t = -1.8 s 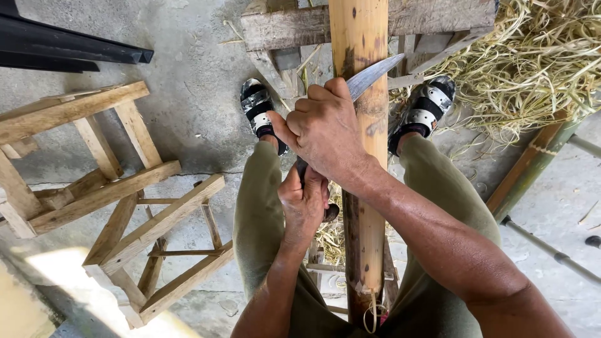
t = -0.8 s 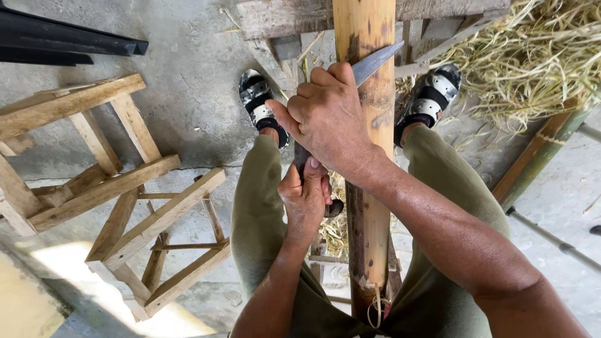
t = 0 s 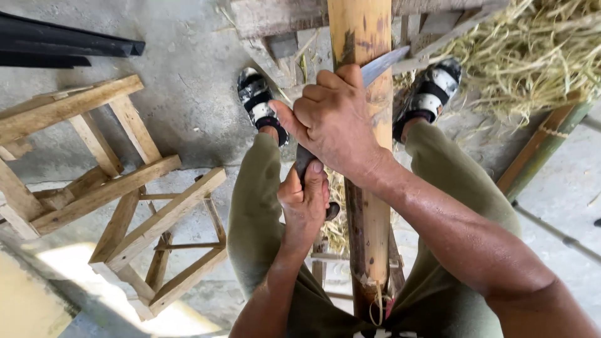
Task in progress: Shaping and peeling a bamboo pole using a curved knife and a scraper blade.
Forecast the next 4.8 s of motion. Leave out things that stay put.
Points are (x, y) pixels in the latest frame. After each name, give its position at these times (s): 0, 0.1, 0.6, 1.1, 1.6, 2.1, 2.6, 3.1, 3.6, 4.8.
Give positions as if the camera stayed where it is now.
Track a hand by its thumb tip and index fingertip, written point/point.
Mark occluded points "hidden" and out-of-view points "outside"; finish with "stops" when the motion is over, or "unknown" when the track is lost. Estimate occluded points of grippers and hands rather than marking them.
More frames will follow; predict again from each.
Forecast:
curved knife with dark handle: (324, 120) (320, 127) (314, 135) (315, 144) (328, 122) (314, 172) (332, 126) (338, 120) (335, 129) (336, 150)
left hand: (318, 165)/(322, 177) (313, 174)/(317, 185) (308, 176)/(315, 193) (310, 189)/(315, 204) (321, 165)/(325, 181) (304, 214)/(313, 230) (326, 175)/(327, 187) (334, 168)/(338, 185) (331, 175)/(333, 189) (331, 194)/(336, 211)
right hand: (274, 106)/(311, 125) (268, 117)/(307, 135) (266, 127)/(304, 138) (264, 138)/(303, 153) (276, 112)/(314, 128) (269, 181)/(307, 181) (284, 121)/(319, 137) (292, 106)/(324, 123) (294, 112)/(329, 131) (300, 133)/(331, 149)

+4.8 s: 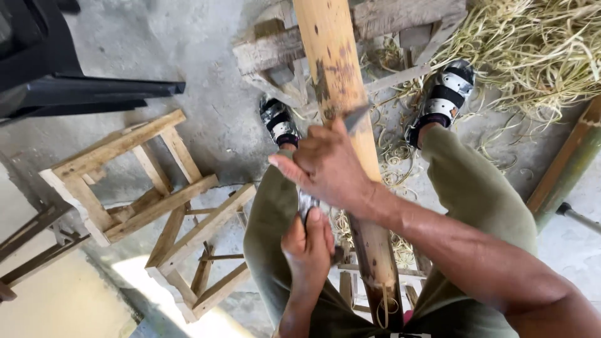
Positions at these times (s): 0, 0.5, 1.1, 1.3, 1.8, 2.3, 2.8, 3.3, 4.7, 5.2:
curved knife with dark handle: (316, 171) (309, 182) (317, 162) (315, 172) (317, 151) (309, 163) (297, 200) (306, 168) (295, 192) (307, 155)
left hand: (317, 211)/(326, 227) (309, 220)/(315, 236) (318, 203)/(322, 214) (313, 215)/(318, 229) (320, 195)/(323, 204) (311, 204)/(317, 221) (296, 244)/(302, 260) (306, 209)/(311, 218) (288, 233)/(295, 250) (312, 194)/(313, 207)
right hand: (274, 161)/(309, 171) (265, 175)/(303, 182) (279, 143)/(311, 160) (278, 150)/(308, 164) (276, 134)/(307, 151) (266, 150)/(303, 161) (252, 200)/(287, 198) (269, 154)/(299, 164) (258, 179)/(289, 177) (264, 149)/(299, 154)

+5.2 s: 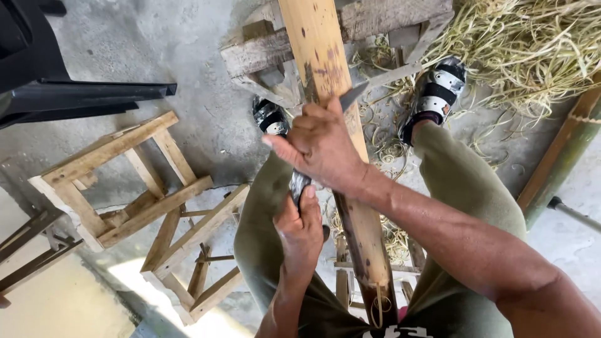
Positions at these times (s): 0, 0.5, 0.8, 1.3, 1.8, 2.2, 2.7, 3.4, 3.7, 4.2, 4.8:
curved knife with dark handle: (308, 152) (305, 149) (302, 169) (306, 147) (305, 154) (302, 188) (303, 147) (304, 193) (302, 175) (300, 162) (298, 145)
left hand: (312, 191)/(313, 204) (307, 186)/(314, 200) (302, 207)/(306, 222) (307, 187)/(306, 204) (306, 192)/(313, 208) (298, 224)/(305, 241) (306, 188)/(307, 202) (300, 215)/(305, 205) (332, 184)/(301, 179) (334, 176)/(295, 167) (338, 160)/(294, 151)
right hand: (266, 145)/(300, 151) (262, 147)/(296, 154) (258, 160)/(290, 161) (266, 138)/(301, 147) (264, 148)/(294, 150) (264, 184)/(296, 185) (266, 139)/(298, 148) (325, 165)/(337, 144) (407, 102)/(387, 123) (381, 95)/(378, 115) (381, 87)/(380, 106)

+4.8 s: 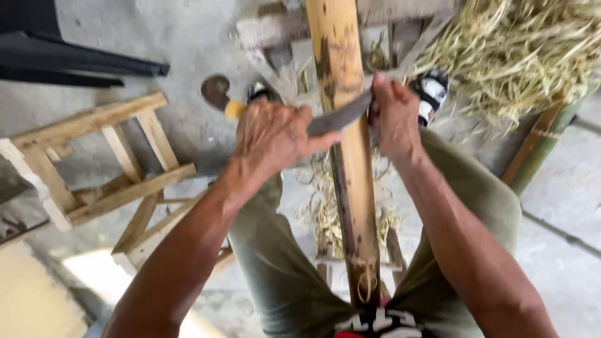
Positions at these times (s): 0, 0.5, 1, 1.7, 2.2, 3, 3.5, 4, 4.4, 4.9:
curved knife with dark handle: (299, 128) (297, 134) (304, 124) (300, 128) (302, 126) (304, 123) (300, 120) (304, 122) (314, 99) (304, 103)
left hand: (337, 142)/(295, 133) (333, 150)/(296, 137) (345, 129)/(305, 120) (334, 143)/(295, 129) (347, 123)/(302, 111) (343, 136)/(303, 132) (342, 134)/(302, 128) (349, 135)/(306, 134) (355, 121)/(311, 112) (352, 119)/(314, 100)
right hand: (378, 80)/(376, 98) (379, 78)/(373, 98) (383, 59)/(378, 80) (381, 77)/(380, 100) (388, 59)/(381, 80) (386, 73)/(382, 95) (382, 74)/(379, 94) (384, 65)/(380, 86) (393, 50)/(386, 76) (382, 72)/(379, 91)

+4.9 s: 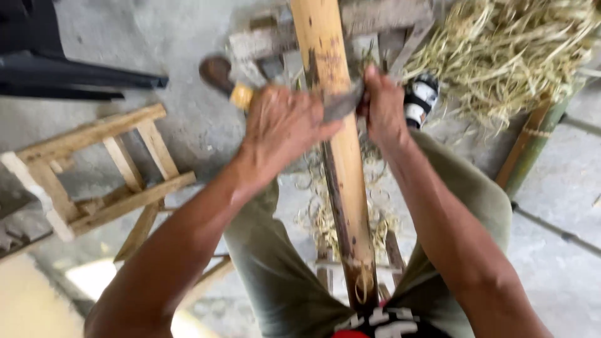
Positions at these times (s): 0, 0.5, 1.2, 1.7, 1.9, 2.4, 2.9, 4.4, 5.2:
curved knife with dark handle: (296, 108) (287, 107) (226, 220) (226, 207) (227, 207) (225, 207) (223, 208) stops
thick partly peeled bamboo pole: (338, 136) (338, 136) (331, 143) (325, 159) (329, 156) (330, 151) (335, 149) (340, 143) (341, 138)
left hand: (341, 120)/(305, 104) (334, 126)/(284, 128) (244, 222)/(225, 230) (243, 204)/(228, 216) (243, 204)/(226, 215) (239, 202)/(228, 213) (236, 200)/(225, 212) (234, 202)/(226, 211) (232, 201)/(224, 211)
right hand: (369, 77)/(367, 95) (379, 59)/(371, 82) (318, 152)/(346, 124) (303, 181)/(345, 152) (307, 177)/(348, 153) (308, 174)/(348, 150) (311, 173)/(352, 148) (313, 173)/(356, 145) (314, 172)/(355, 151)

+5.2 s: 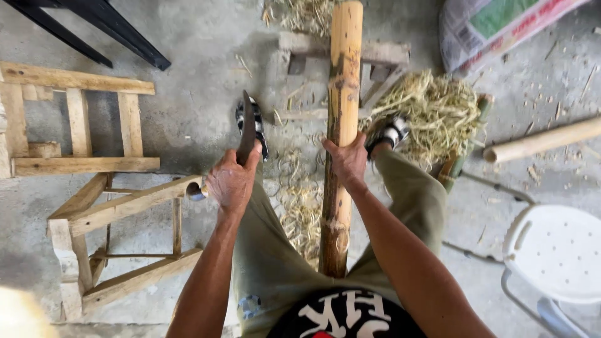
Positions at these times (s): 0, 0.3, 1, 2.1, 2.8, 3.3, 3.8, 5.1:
curved knife with dark handle: (241, 158) (242, 162) (335, 160) (342, 116) (339, 125) (338, 117) (342, 96) (342, 103)
left hand: (259, 150)/(241, 165) (260, 152)/(240, 166) (344, 163)/(341, 152) (335, 96)/(332, 97) (329, 104)/(330, 106) (329, 98)/(329, 99) (332, 78)/(332, 79) (336, 80)/(339, 78)
right hand: (324, 147)/(352, 142) (327, 136)/(352, 133) (385, 134)/(377, 148) (395, 104)/(382, 119) (389, 111)/(378, 126) (392, 108)/(380, 123) (393, 87)/(379, 100) (391, 97)/(376, 111)

